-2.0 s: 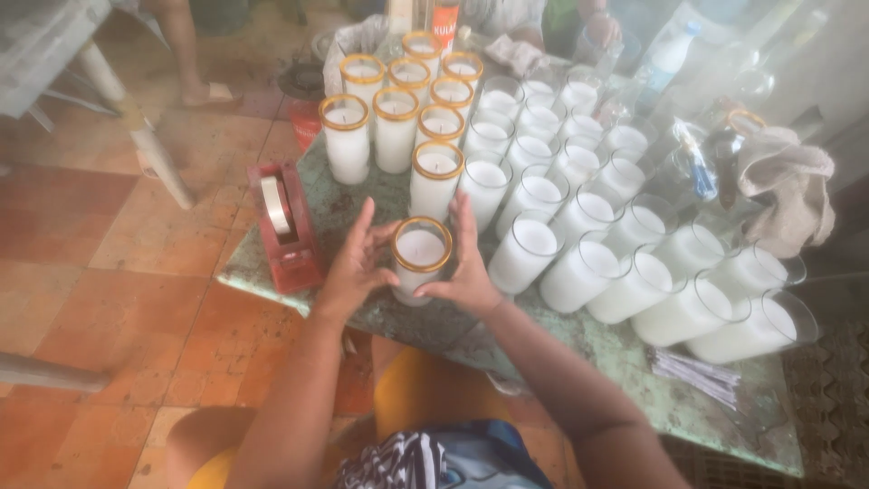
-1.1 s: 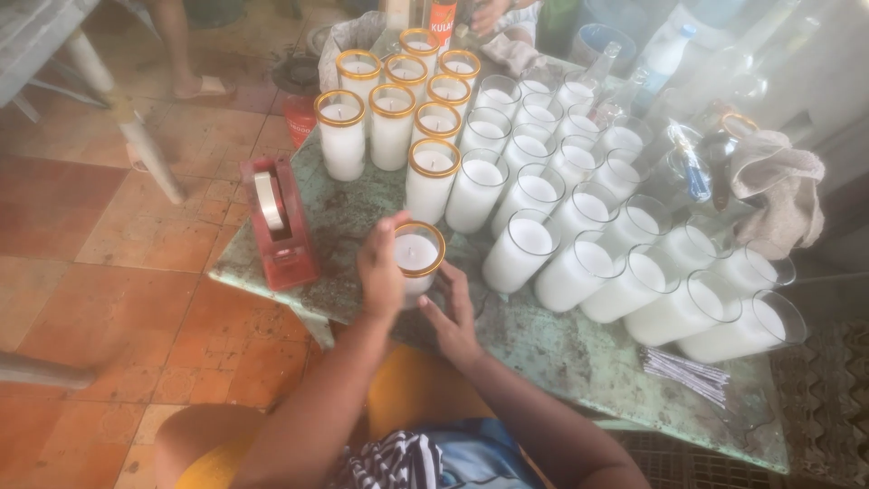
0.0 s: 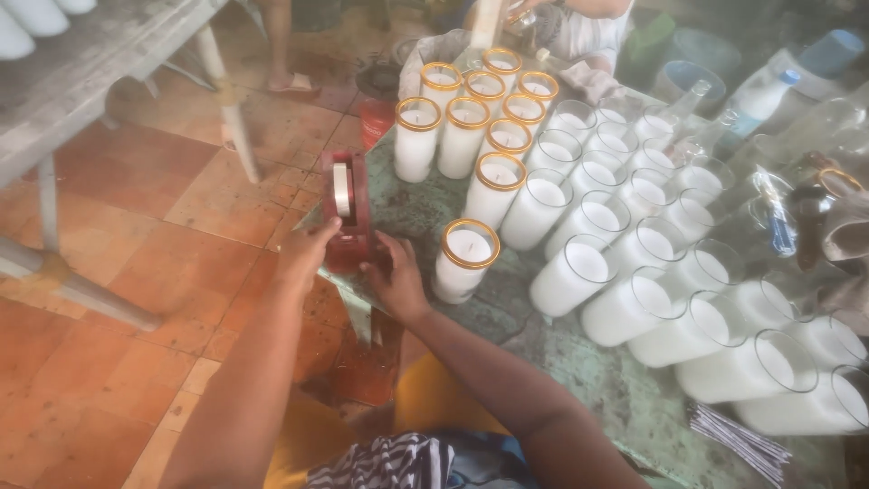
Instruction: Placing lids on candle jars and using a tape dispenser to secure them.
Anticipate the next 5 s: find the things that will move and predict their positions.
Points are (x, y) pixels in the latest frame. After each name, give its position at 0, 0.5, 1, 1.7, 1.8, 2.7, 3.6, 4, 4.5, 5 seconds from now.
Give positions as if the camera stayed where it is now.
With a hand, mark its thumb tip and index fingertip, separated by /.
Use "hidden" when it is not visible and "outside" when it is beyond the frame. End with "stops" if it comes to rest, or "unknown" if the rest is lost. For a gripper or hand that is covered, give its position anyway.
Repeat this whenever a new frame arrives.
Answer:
left hand: (342, 217)/(333, 229) (350, 243)/(344, 253) (351, 260)/(351, 263) (408, 285)/(401, 285) (428, 286)/(417, 284) (455, 274)/(436, 276) (458, 266)/(456, 230) (460, 269)/(459, 218) (448, 259)/(457, 218) (427, 257)/(449, 213)
right hand: (363, 265)/(377, 235) (361, 251)/(367, 242) (368, 256)/(370, 242) (459, 300)/(461, 238) (457, 298)/(448, 238) (451, 300)/(444, 251) (454, 303)/(447, 258) (440, 284)/(512, 217) (470, 276)/(486, 220) (494, 288)/(493, 216)

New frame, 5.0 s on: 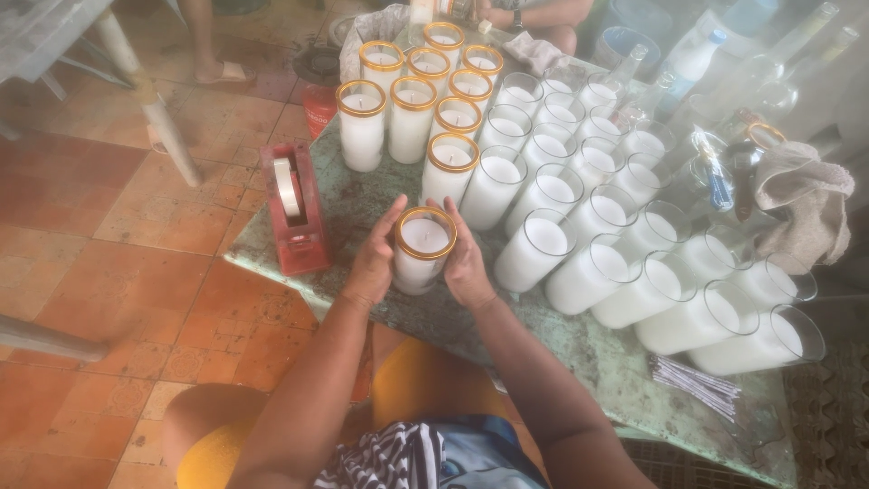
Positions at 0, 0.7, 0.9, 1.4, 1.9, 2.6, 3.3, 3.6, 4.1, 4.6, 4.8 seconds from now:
white candle jar with gold lid: (422, 249) (421, 255) (420, 255) (390, 178) (403, 161) stops
white candle jar with gold lid: (361, 124) (361, 124) (361, 124) (361, 124) (359, 123) (346, 110) (420, 255) stops
left hand: (384, 250)/(402, 202) (398, 249)/(407, 208) (401, 275)/(389, 213) (411, 216)/(365, 165) (384, 191)/(359, 152) (373, 126)/(334, 100) (438, 288)/(398, 222) (399, 289)/(359, 217) (292, 224)/(287, 241) (286, 226)/(278, 235) (294, 241)/(286, 252)
right hand: (456, 272)/(447, 200) (434, 267)/(438, 207) (447, 273)/(448, 216) (424, 306)/(422, 260) (394, 295)/(381, 278) (404, 292)/(395, 284) (492, 289)/(497, 266) (397, 358)/(393, 336) (314, 261)/(324, 238) (316, 254)/(322, 243) (316, 253)/(321, 242)

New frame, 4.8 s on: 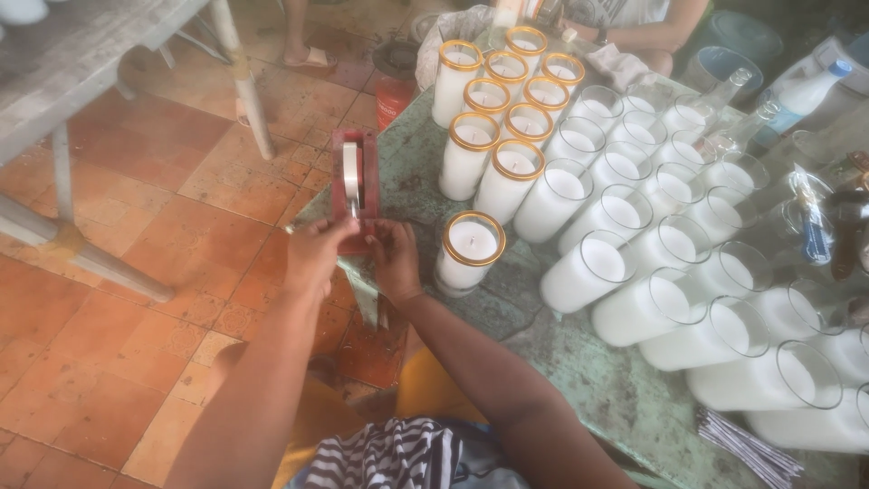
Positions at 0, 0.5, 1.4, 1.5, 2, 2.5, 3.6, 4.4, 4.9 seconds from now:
left hand: (354, 217)/(345, 227) (360, 255)/(355, 258) (362, 256)/(362, 256) (361, 256)/(359, 254) (361, 252)/(365, 256) (389, 275)/(385, 280) (399, 343)/(410, 352) (460, 276)/(449, 273) (465, 268)/(451, 268)
right hand: (372, 232)/(378, 222) (374, 234)/(382, 223) (471, 230)/(520, 170) (335, 263)/(356, 162) (380, 286)/(386, 200) (532, 301)/(541, 256) (440, 339)/(426, 327) (486, 278)/(491, 276) (485, 270)/(491, 270)

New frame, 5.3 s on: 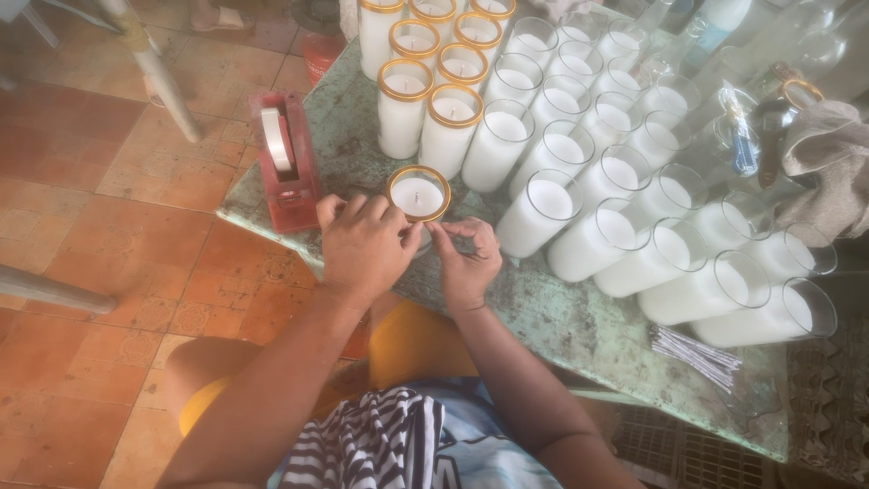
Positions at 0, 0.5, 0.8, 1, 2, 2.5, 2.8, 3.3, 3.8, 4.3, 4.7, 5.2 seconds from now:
left hand: (410, 222)/(398, 234) (410, 227)/(399, 235) (409, 228)/(381, 231) (414, 230)/(373, 206) (400, 221)/(393, 172) (394, 214)/(391, 174) (400, 212)/(394, 181) (419, 234)/(393, 173) (346, 199)/(351, 174) (400, 156)/(436, 152) (370, 165)/(428, 174) (379, 164)/(413, 158)
right hand: (428, 224)/(441, 227) (429, 248)/(466, 168) (420, 236)/(422, 172) (421, 235)/(419, 173) (430, 225)/(417, 168) (446, 217)/(419, 165) (429, 209)/(423, 168) (421, 228)/(420, 166) (451, 226)/(442, 168) (415, 261)/(463, 181) (400, 261)/(460, 188) (384, 248)/(448, 194)

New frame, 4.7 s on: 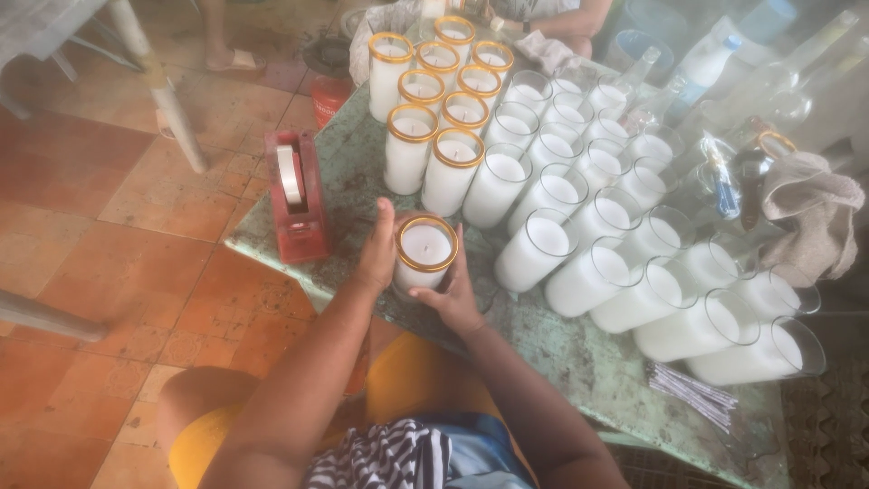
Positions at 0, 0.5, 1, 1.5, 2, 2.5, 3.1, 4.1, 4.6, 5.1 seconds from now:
left hand: (379, 201)/(432, 210) (388, 199)/(419, 195) (264, 179)/(265, 182) (301, 208)/(290, 215) (307, 241)/(304, 250) (317, 248)/(320, 252) (387, 306)/(377, 312) (410, 265)/(400, 262) (428, 257)/(400, 268) (405, 263)/(393, 266)
right hand: (403, 292)/(461, 223) (388, 279)/(450, 228) (359, 330)/(374, 299) (319, 240)/(323, 228) (318, 240)/(322, 228) (334, 253)/(337, 227) (400, 320)/(410, 286) (438, 261)/(449, 261) (405, 267)/(434, 208) (398, 268)/(438, 207)

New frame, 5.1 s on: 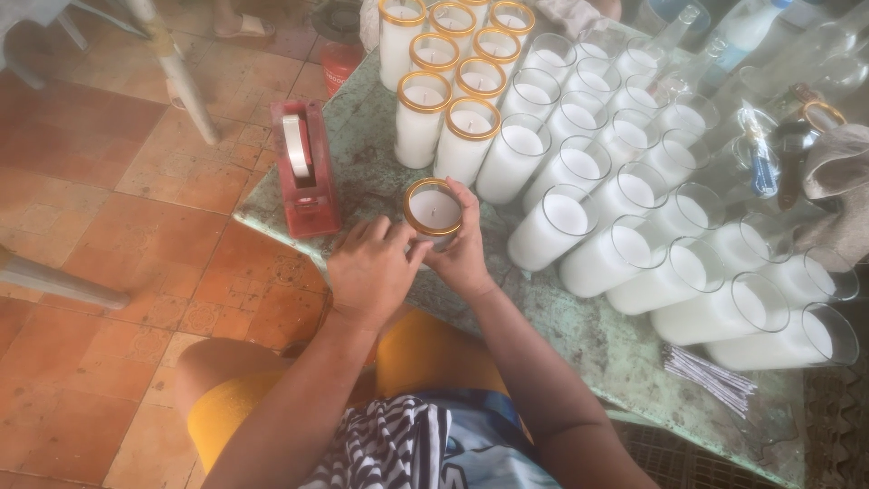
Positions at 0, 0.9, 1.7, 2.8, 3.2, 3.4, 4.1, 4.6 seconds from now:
white candle jar with gold lid: (433, 219) (431, 229) (426, 224) (428, 233) (427, 235) (432, 233) (362, 60) (385, 73)
left hand: (414, 238)/(402, 241) (418, 238)/(385, 215) (451, 251)/(376, 170) (421, 253)/(411, 191) (439, 269)/(404, 157) (445, 264)/(444, 176) (379, 61)/outside (389, 63)/outside
right hand: (408, 242)/(450, 179) (418, 260)/(439, 176) (410, 259)/(469, 173) (455, 239)/(439, 188) (452, 242)/(438, 198) (436, 272)/(416, 208) (428, 203)/(418, 170) (424, 211)/(412, 182)

